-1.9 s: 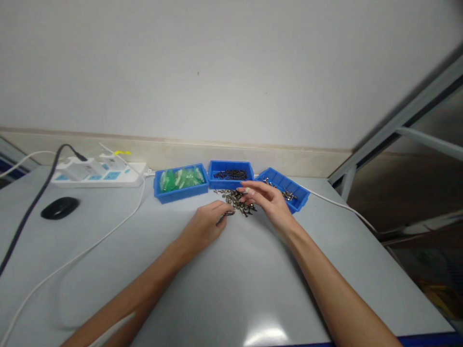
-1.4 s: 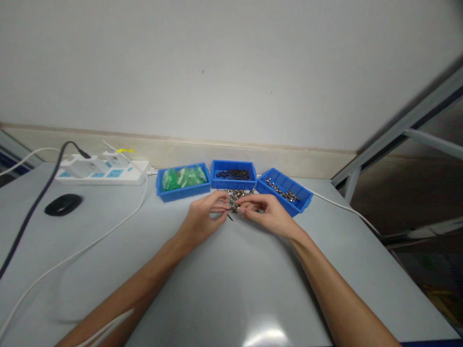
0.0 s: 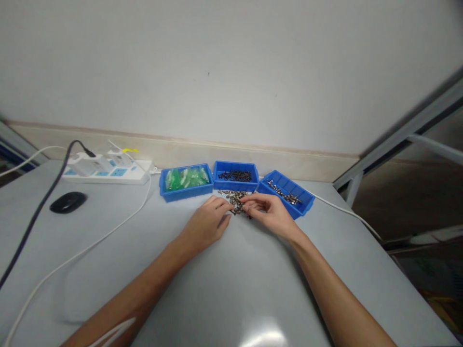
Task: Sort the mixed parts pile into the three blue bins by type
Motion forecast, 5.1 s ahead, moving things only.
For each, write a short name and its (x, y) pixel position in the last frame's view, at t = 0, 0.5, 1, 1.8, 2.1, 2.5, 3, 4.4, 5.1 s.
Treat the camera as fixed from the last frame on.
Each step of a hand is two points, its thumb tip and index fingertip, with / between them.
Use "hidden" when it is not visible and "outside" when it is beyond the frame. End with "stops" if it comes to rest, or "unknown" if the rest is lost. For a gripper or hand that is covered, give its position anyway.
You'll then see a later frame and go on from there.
left hand: (229, 215)/(234, 214) (228, 210)/(230, 212) (232, 214)/(236, 210) (246, 212)/(248, 212) (241, 210)/(244, 210) (247, 207)/(250, 206) (235, 177)/(234, 175) (243, 214)/(246, 214) (240, 195)/(242, 197)
right hand: (243, 208)/(238, 202) (241, 210)/(236, 205) (244, 188)/(245, 171) (259, 211)/(250, 208) (259, 208)/(254, 198) (258, 205)/(256, 195) (257, 208)/(254, 202) (251, 217)/(249, 205) (258, 217)/(253, 214)

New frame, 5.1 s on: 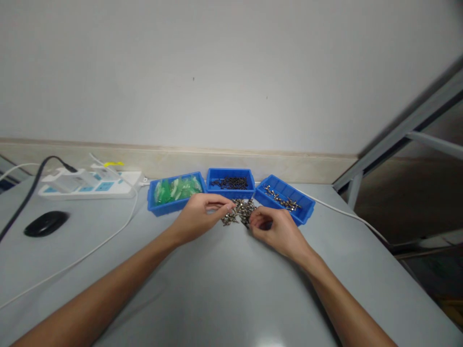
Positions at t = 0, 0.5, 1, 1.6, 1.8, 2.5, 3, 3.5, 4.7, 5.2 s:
left hand: (234, 206)/(236, 208) (237, 226)/(245, 222) (231, 197)/(232, 183) (235, 223)/(243, 223) (238, 229)/(245, 228) (227, 202)/(230, 179) (233, 222)/(242, 220) (233, 215)/(238, 210) (237, 230)/(242, 229) (234, 214)/(235, 215)
right hand: (256, 229)/(250, 226) (248, 229)/(259, 222) (252, 227)/(256, 224) (249, 232)/(255, 224) (249, 233)/(259, 222) (254, 229)/(253, 227) (248, 228)/(255, 220) (252, 221)/(257, 216) (246, 234)/(255, 224) (252, 221)/(256, 217)

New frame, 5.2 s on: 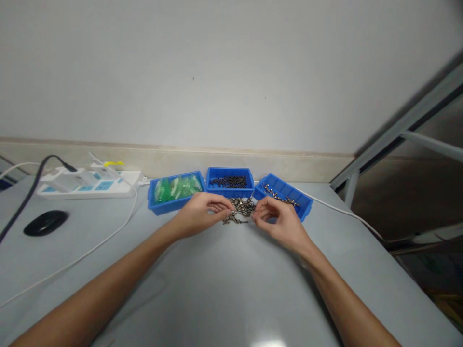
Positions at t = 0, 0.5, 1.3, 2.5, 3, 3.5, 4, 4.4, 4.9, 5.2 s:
black screw: (245, 222) (241, 224) (237, 236) hidden hidden hidden hidden hidden hidden hidden
left hand: (233, 213)/(234, 213) (232, 219)/(237, 221) (233, 219)/(235, 221) (227, 221)/(236, 217) (235, 221)/(239, 219) (234, 221)/(237, 222) (233, 215)/(233, 214) (234, 196)/(233, 195) (232, 193)/(237, 194) (232, 208)/(239, 207)
right hand: (252, 219)/(255, 215) (253, 226)/(247, 223) (250, 224)/(249, 217) (248, 208)/(244, 207) (254, 226)/(249, 223) (250, 226)/(245, 222) (242, 223)/(239, 215) (249, 209)/(246, 205) (252, 212)/(247, 207) (251, 212)/(248, 203)

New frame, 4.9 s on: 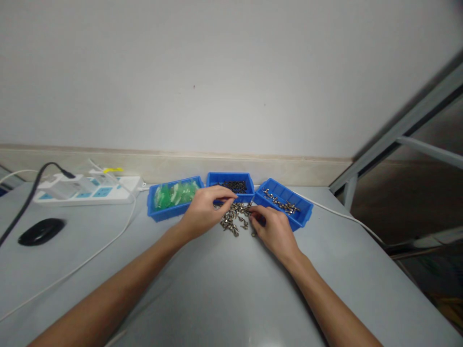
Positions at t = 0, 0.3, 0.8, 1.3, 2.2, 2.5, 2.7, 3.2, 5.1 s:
left hand: (232, 199)/(238, 199) (233, 213)/(240, 212) (243, 226)/(243, 223) (233, 195)/(231, 181) (236, 213)/(244, 211) (237, 215)/(246, 212) (242, 219)/(247, 216) (231, 199)/(232, 183) (213, 216)/(222, 214)
right hand: (253, 217)/(247, 212) (252, 218)/(249, 208) (252, 218)/(255, 201) (257, 218)/(250, 204) (257, 226)/(245, 211) (254, 224)/(249, 206) (250, 223)/(249, 204) (249, 215)/(245, 205) (242, 216)/(235, 211)

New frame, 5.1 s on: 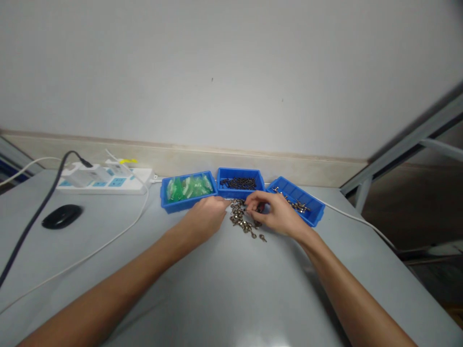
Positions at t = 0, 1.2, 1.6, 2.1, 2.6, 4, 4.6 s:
left hand: (224, 211)/(233, 209) (224, 211)/(236, 208) (229, 211)/(235, 203) (237, 218)/(235, 198) (234, 217)/(243, 204) (227, 216)/(238, 211) (247, 225)/(248, 220)
right hand: (253, 212)/(246, 207) (245, 219)/(249, 219) (250, 202)/(250, 205) (245, 222)/(240, 217) (263, 200)/(261, 197) (258, 229)/(252, 227) (264, 204)/(261, 214)

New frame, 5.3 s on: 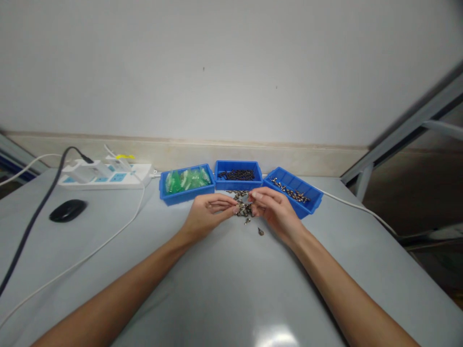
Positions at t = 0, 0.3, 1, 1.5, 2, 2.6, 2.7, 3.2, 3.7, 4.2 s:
short silver screw: (260, 231) (260, 231) (261, 230) (252, 207) (261, 192) hidden hidden hidden hidden hidden
left hand: (241, 210)/(237, 206) (241, 212)/(237, 206) (232, 209)/(235, 209) (231, 212)/(236, 210) (229, 212)/(235, 210) (226, 211)/(232, 210) (227, 211)/(235, 207) (228, 208)/(231, 211) (235, 209)/(233, 188) (228, 206)/(237, 197)
right hand: (253, 196)/(250, 196) (244, 210)/(241, 207) (263, 234)/(260, 228) (254, 205)/(255, 201) (263, 192)/(265, 190) (244, 209)/(239, 202) (243, 211)/(237, 205) (245, 204)/(242, 201) (240, 211)/(236, 204) (266, 187)/(264, 185)

